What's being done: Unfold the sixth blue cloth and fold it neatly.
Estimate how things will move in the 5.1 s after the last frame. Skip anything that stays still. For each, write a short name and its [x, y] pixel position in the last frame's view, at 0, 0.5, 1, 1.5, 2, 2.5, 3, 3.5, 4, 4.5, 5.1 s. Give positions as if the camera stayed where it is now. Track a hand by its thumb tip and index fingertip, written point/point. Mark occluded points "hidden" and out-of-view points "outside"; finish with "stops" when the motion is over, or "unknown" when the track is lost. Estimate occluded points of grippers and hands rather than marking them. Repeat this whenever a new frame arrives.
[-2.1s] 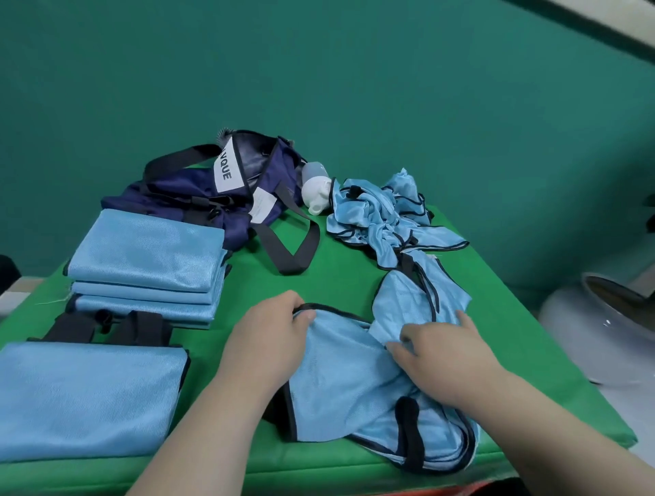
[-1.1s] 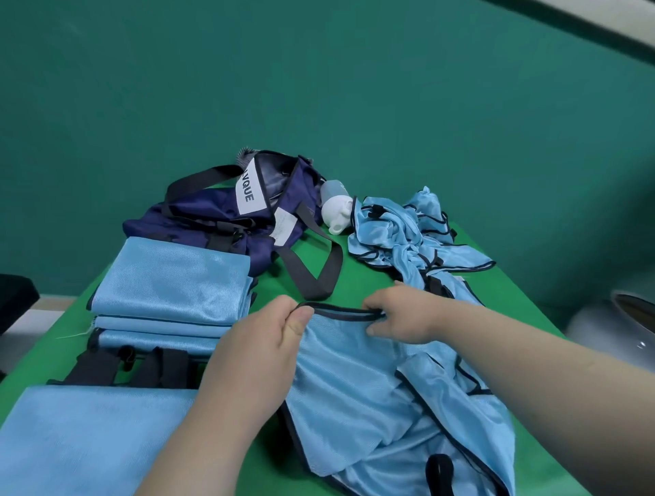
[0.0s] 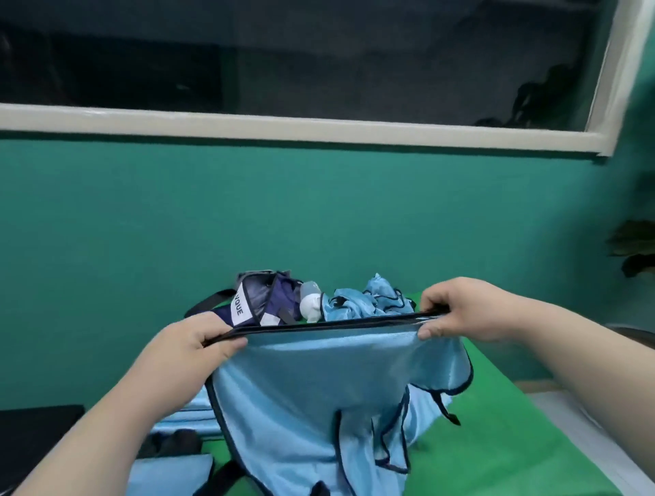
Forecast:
light blue sports bib with black trim: [333, 399] [327, 412] [346, 480] outside outside outside outside outside outside outside outside
left hand: [243, 340]/[249, 349] [182, 258]/[201, 266] [139, 263]/[148, 281] [118, 287]/[129, 298] [124, 298]/[140, 309] [88, 322]/[104, 342] [165, 314]/[180, 328] [204, 315]/[222, 324] [207, 341]/[225, 349] [130, 331]/[154, 338] [64, 338]/[83, 344]
right hand: [415, 336]/[425, 324] [499, 325]/[495, 325] [533, 359]/[559, 340] [536, 382]/[512, 366] [587, 454]/[514, 466] [517, 384]/[505, 419] [484, 464]/[451, 486] outside outside outside [508, 424]/[507, 427]

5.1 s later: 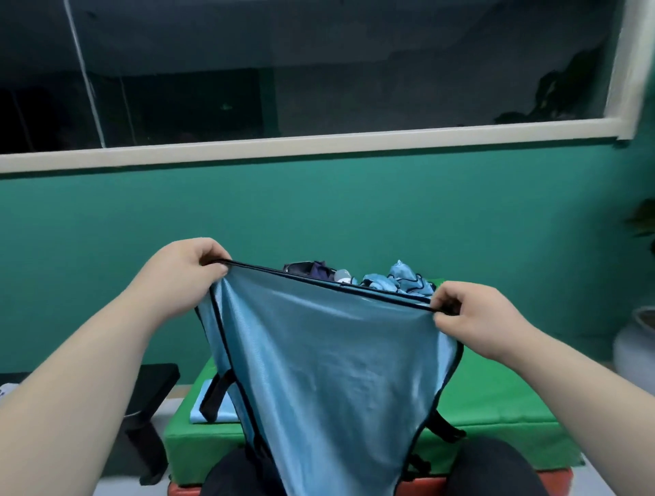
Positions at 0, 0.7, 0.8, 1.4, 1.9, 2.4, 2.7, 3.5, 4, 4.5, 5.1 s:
light blue sports bib with black trim: [333, 378] [344, 368] [344, 367] [350, 362] [354, 323] [354, 209] [366, 174] [398, 393] [406, 406] [406, 409] [399, 376]
left hand: [221, 267]/[230, 268] [216, 284]/[222, 286] [211, 282]/[219, 285] [217, 274]/[227, 277] [256, 270]/[262, 271] [274, 145]/[281, 147] [278, 141]/[286, 138] [289, 396]/[294, 396] [294, 405]/[298, 408] [303, 374]/[307, 377] [325, 318]/[330, 319]
right hand: [440, 320]/[433, 316] [449, 269]/[450, 266] [447, 268]/[455, 268] [464, 283]/[465, 280] [440, 251]/[440, 256] [422, 128]/[418, 133] [453, 114]/[450, 113] [507, 381]/[510, 382] [531, 391]/[532, 388] [510, 367]/[513, 370] [461, 323]/[461, 328]

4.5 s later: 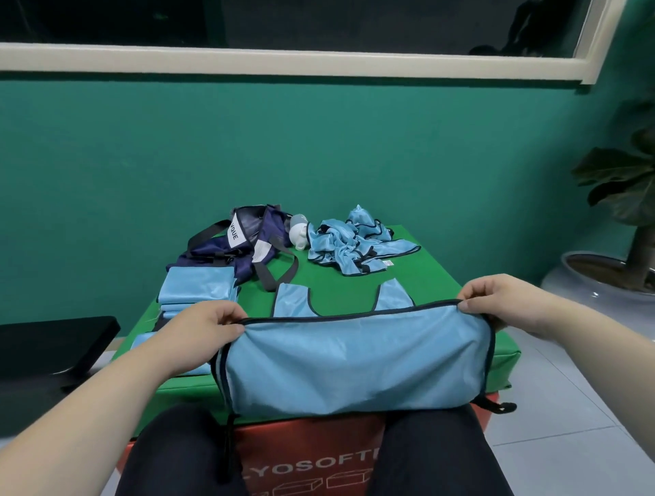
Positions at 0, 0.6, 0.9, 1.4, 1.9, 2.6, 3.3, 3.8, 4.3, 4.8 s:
light blue sports bib with black trim: [353, 358] [350, 326] [350, 324] [344, 324] stops
left hand: [242, 327]/[247, 330] [275, 266]/[280, 267] [285, 271]/[286, 270] [307, 314]/[307, 314] [291, 341]/[296, 330] [285, 335]/[286, 317] [280, 342]/[277, 319] [307, 341]/[309, 330] [411, 337]/[412, 324] [431, 343]/[430, 322]
right hand: [459, 311]/[461, 313] [415, 269]/[415, 273] [405, 274]/[405, 277] [370, 298]/[374, 296] [354, 326]/[365, 307] [307, 320]/[312, 303] [290, 319]/[281, 308] [346, 320]/[335, 311] [435, 351]/[440, 318] [473, 351]/[457, 342]

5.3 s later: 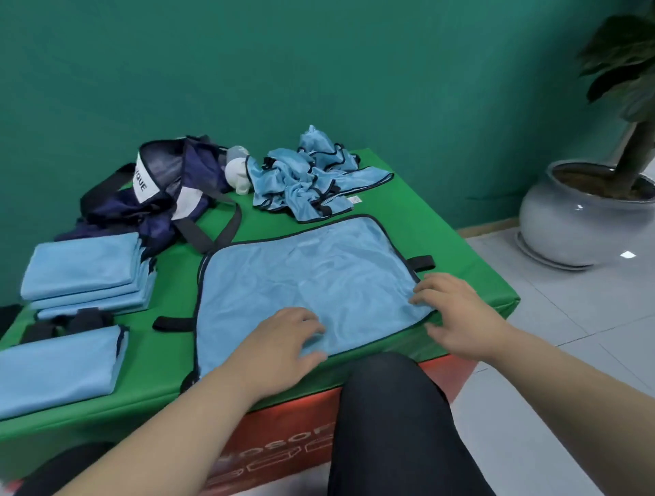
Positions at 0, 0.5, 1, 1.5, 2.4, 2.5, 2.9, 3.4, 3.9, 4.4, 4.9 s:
light blue sports bib with black trim: [307, 291] [307, 291] [301, 298] [296, 293] [299, 307] [301, 304] [295, 295] stops
left hand: [329, 352]/[325, 331] [213, 416]/[208, 391] [211, 390]/[198, 385] [175, 368]/[186, 361] [154, 315]/[166, 305] [159, 299]/[172, 292] [199, 281]/[198, 258] [232, 312]/[233, 283] [189, 324]/[195, 284] [184, 328]/[186, 299] [143, 313]/[162, 286]
right hand: [433, 327]/[411, 305] [428, 328]/[412, 310] [421, 325]/[415, 307] [437, 311]/[431, 310] [421, 263]/[418, 263] [413, 254]/[408, 254] [385, 245]/[382, 229] [295, 292]/[303, 266] [298, 292]/[303, 265] [194, 349]/[199, 328] [185, 354]/[196, 341]

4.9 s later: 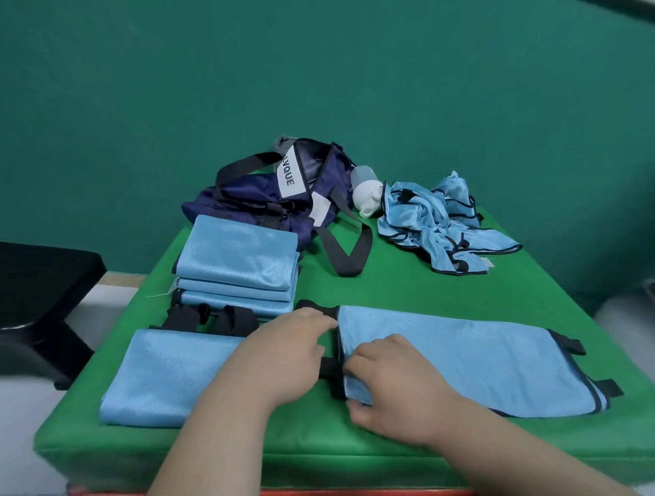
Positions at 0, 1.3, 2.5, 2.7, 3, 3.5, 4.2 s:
light blue sports bib with black trim: [461, 363] [494, 369] [485, 377] [485, 374] [480, 379] [574, 382] outside
left hand: [320, 337]/[340, 310] [350, 415]/[373, 374] [432, 410]/[437, 347] [441, 372]/[445, 352] [437, 352]/[447, 331] [544, 331]/[495, 307] outside
right hand: [351, 402]/[352, 385] [429, 388]/[432, 389] [500, 333]/[501, 337] [508, 333]/[513, 339] [526, 335]/[524, 337] [654, 325]/outside outside

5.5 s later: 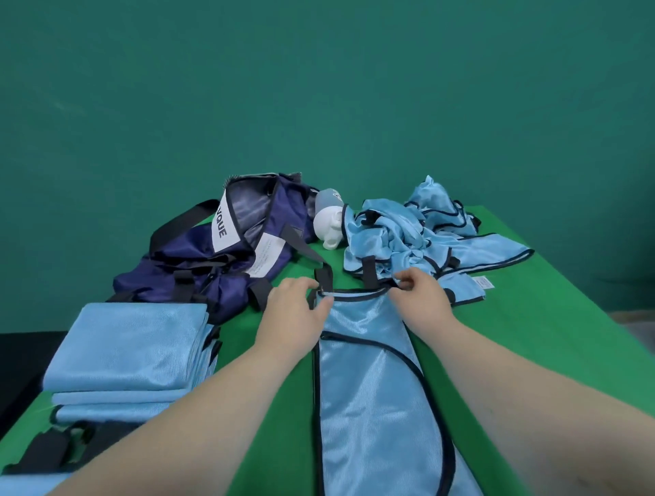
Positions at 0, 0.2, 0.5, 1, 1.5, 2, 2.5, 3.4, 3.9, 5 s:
light blue sports bib with black trim: [379, 399] [389, 445] [389, 445] [389, 445] [382, 448] [383, 455] [378, 443] [381, 445] [379, 439] [398, 489]
left hand: [329, 295]/[316, 283] [354, 391]/[347, 399] outside outside outside outside outside outside outside outside
right hand: [393, 289]/[395, 278] [424, 336]/[423, 329] [462, 462]/[460, 463] outside outside outside outside outside outside outside

